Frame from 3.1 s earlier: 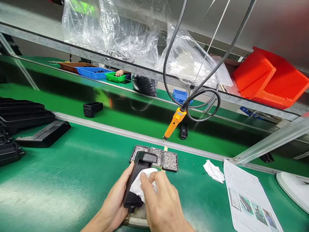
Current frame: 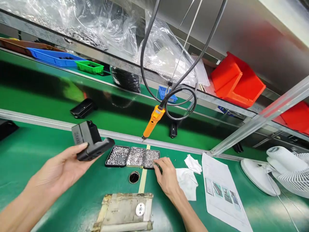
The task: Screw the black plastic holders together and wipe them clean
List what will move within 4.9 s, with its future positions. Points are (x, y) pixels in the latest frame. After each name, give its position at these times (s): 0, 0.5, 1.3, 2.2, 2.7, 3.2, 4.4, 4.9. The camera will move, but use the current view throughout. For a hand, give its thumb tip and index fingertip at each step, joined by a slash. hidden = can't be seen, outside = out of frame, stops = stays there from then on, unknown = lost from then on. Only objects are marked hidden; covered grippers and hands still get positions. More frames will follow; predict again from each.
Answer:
black plastic holder: (90, 141) (97, 154) (99, 154) (97, 152) (126, 180) (144, 192) (137, 213) (138, 208)
left hand: (86, 145)/(94, 136) (100, 157)/(104, 148) (100, 155)/(103, 147) (98, 158)/(103, 150) (127, 182)/(135, 171) (131, 198)/(133, 165) (113, 230)/(128, 194) unknown
right hand: (157, 166)/(154, 162) (152, 161)/(151, 162) (147, 217)/(140, 209) (151, 213)/(143, 203) (140, 218)/(129, 209) (161, 211)/(162, 183) (160, 220)/(155, 196) (156, 228)/(154, 196)

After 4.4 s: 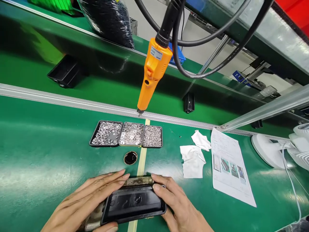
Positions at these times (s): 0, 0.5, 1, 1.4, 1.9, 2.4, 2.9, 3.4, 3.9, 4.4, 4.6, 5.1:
orange electric screwdriver: (152, 75) (152, 75) (152, 75) (152, 75) (152, 75) (152, 75) (152, 75) (152, 75) (152, 75) (152, 75) (152, 75) (168, 97)
small metal washer: hidden hidden hidden hidden (130, 141) (127, 202) (131, 200) (137, 200) stops
small metal screw: hidden hidden hidden hidden hidden hidden hidden hidden hidden (112, 143) (114, 144) (122, 155)
right hand: (163, 206)/(156, 186) (158, 225)/(155, 187) (163, 218)/(159, 184) (178, 169)/(168, 162) (173, 168)/(166, 161) (171, 169)/(165, 164) (170, 168)/(163, 164) (170, 169)/(163, 164) (171, 168)/(164, 164) (172, 155)/(164, 152) (155, 115)/(159, 102) (150, 107)/(156, 90)

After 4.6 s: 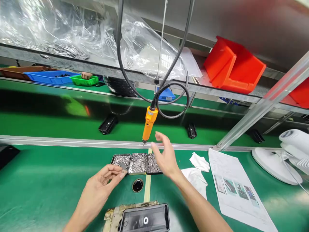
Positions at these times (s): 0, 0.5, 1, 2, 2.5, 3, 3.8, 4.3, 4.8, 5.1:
orange electric screwdriver: (150, 124) (160, 133) (159, 145) (156, 153) (158, 152) (158, 153) (156, 156) (159, 151) (156, 153) (154, 156)
small metal screw: (126, 171) (131, 181) (134, 188) (121, 187) (121, 186) (121, 187) (121, 190) (111, 186) (123, 177) (123, 178)
left hand: (125, 172)/(123, 172) (128, 182)/(128, 183) (132, 188)/(132, 180) (129, 190)/(128, 182) (127, 190)/(127, 177) (127, 191)/(128, 179) (125, 193)/(130, 176) (119, 200)/(118, 188) (130, 231)/(135, 204) (124, 230)/(133, 206)
right hand: (153, 144)/(156, 134) (149, 139)/(152, 129) (144, 142)/(141, 148) (132, 154)/(131, 158) (136, 151)/(134, 157) (131, 154)/(131, 159) (127, 159)/(130, 166) (133, 152)/(134, 157) (134, 155)/(138, 159) (131, 158)/(136, 160)

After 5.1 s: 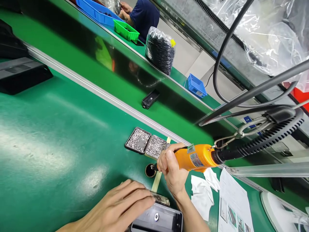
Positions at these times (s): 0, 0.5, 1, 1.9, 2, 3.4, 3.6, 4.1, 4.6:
black plastic holder: (156, 218) (156, 220) (155, 222) (154, 220) (154, 221) hidden (143, 175) (137, 178) (135, 180)
white wiping cloth: (202, 197) (202, 197) (202, 197) (202, 197) (202, 197) (202, 202) (197, 201) (146, 186) (146, 188)
orange electric screwdriver: (190, 159) (232, 169) outside outside outside (191, 105) stops
small metal screw: (152, 167) (161, 179) outside (149, 219) (148, 219) hidden (145, 169) hidden hidden
left hand: outside/(155, 205) (146, 231)/(156, 202) (145, 229)/(156, 204) outside/(159, 203) outside/(158, 204) unknown
right hand: (167, 150)/(168, 152) (207, 154)/(202, 163) (245, 231)/outside outside outside (205, 192)/(203, 193) (203, 201)/(199, 199) (146, 199)/(143, 187) (148, 200)/(141, 204)

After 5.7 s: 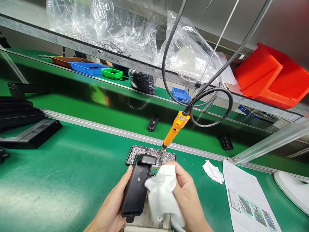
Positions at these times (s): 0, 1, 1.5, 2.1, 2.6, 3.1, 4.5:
white wiping cloth: (163, 195) (137, 198) (133, 200) (152, 190) (140, 190) (141, 188) (149, 201)
right hand: (162, 176)/(161, 176) (144, 196)/(138, 180) (144, 195)/(139, 179) (160, 182)/(155, 175) (147, 196)/(141, 184) (143, 199)/(137, 188) (152, 184)/(150, 181)

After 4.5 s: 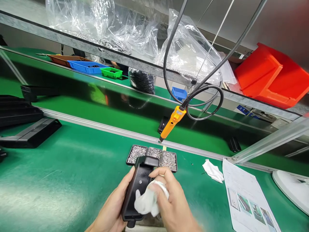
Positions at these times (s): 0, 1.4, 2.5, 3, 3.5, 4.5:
white wiping cloth: (150, 199) (143, 194) (156, 186) (149, 185) (144, 201) (141, 194)
left hand: (137, 170)/(148, 171) (138, 174)/(148, 178) (136, 173)/(143, 169) unknown
right hand: (153, 182)/(151, 180) (148, 195)/(142, 191) (159, 187)/(152, 183) (155, 201)/(143, 175) (154, 207)/(139, 193) (148, 202)/(142, 183)

